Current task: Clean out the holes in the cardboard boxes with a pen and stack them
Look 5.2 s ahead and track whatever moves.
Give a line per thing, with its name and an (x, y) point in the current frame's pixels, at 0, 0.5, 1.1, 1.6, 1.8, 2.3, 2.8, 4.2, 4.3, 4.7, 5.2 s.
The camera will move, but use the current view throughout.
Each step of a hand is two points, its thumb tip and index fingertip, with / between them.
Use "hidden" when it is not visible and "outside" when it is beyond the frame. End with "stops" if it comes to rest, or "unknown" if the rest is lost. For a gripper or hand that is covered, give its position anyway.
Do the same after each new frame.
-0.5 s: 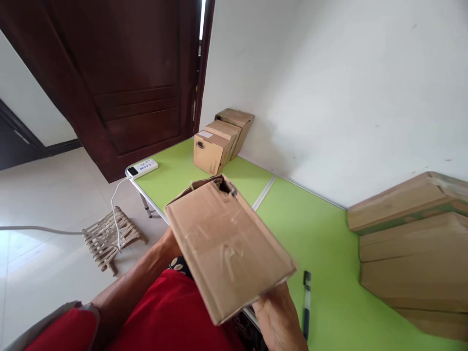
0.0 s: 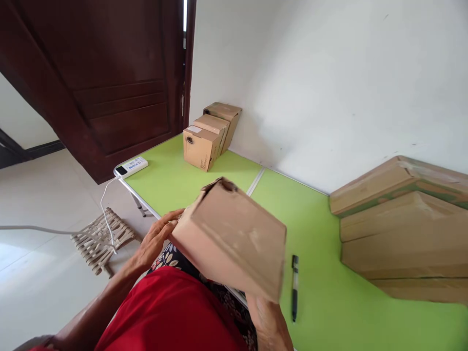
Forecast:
cardboard box with a torn corner hole: (230, 239) (198, 282) (201, 320) (212, 318) (214, 319) (218, 322) (217, 322) (212, 317) (211, 319) (207, 305) (211, 289)
black and clear pen: (295, 288) (295, 288) (297, 283) outside (330, 346) (307, 334) outside (287, 272) stops
black smartphone: (257, 259) (257, 259) (257, 259) (257, 259) (257, 259) (257, 259) (257, 259) (257, 259) (257, 259) (257, 259) (264, 247)
left hand: (176, 220)/(184, 216) (183, 212)/(203, 233) (208, 258)/(223, 253) (221, 255)/(236, 261) (225, 259)/(237, 263) (232, 263)/(243, 267) (230, 259)/(241, 265) (225, 254)/(236, 262) (226, 254)/(237, 264) (214, 264)/(229, 265) (220, 248)/(233, 255)
right hand: (255, 258)/(243, 237) (209, 326)/(217, 304) (286, 293)/(296, 307) (331, 324)/(340, 330) (291, 320)/(300, 319) (266, 315)/(277, 306) (330, 346)/(333, 347) (316, 311)/(312, 318) (312, 298)/(311, 308) (227, 238)/(232, 241) (241, 250)/(236, 244)

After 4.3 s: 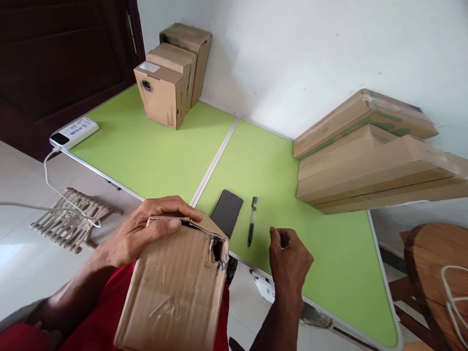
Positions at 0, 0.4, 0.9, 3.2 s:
cardboard box with a torn corner hole: (174, 288) (171, 275) (174, 258) (169, 285)
black smartphone: (226, 214) (226, 214) (233, 198) (292, 266)
left hand: (188, 219)/(204, 223) (175, 232)/(197, 226) (181, 214)/(200, 215) (180, 210)/(195, 217)
right hand: (272, 228)/(271, 235) (201, 196)/(206, 198) (214, 204)/(210, 199) (336, 277)/(268, 247)

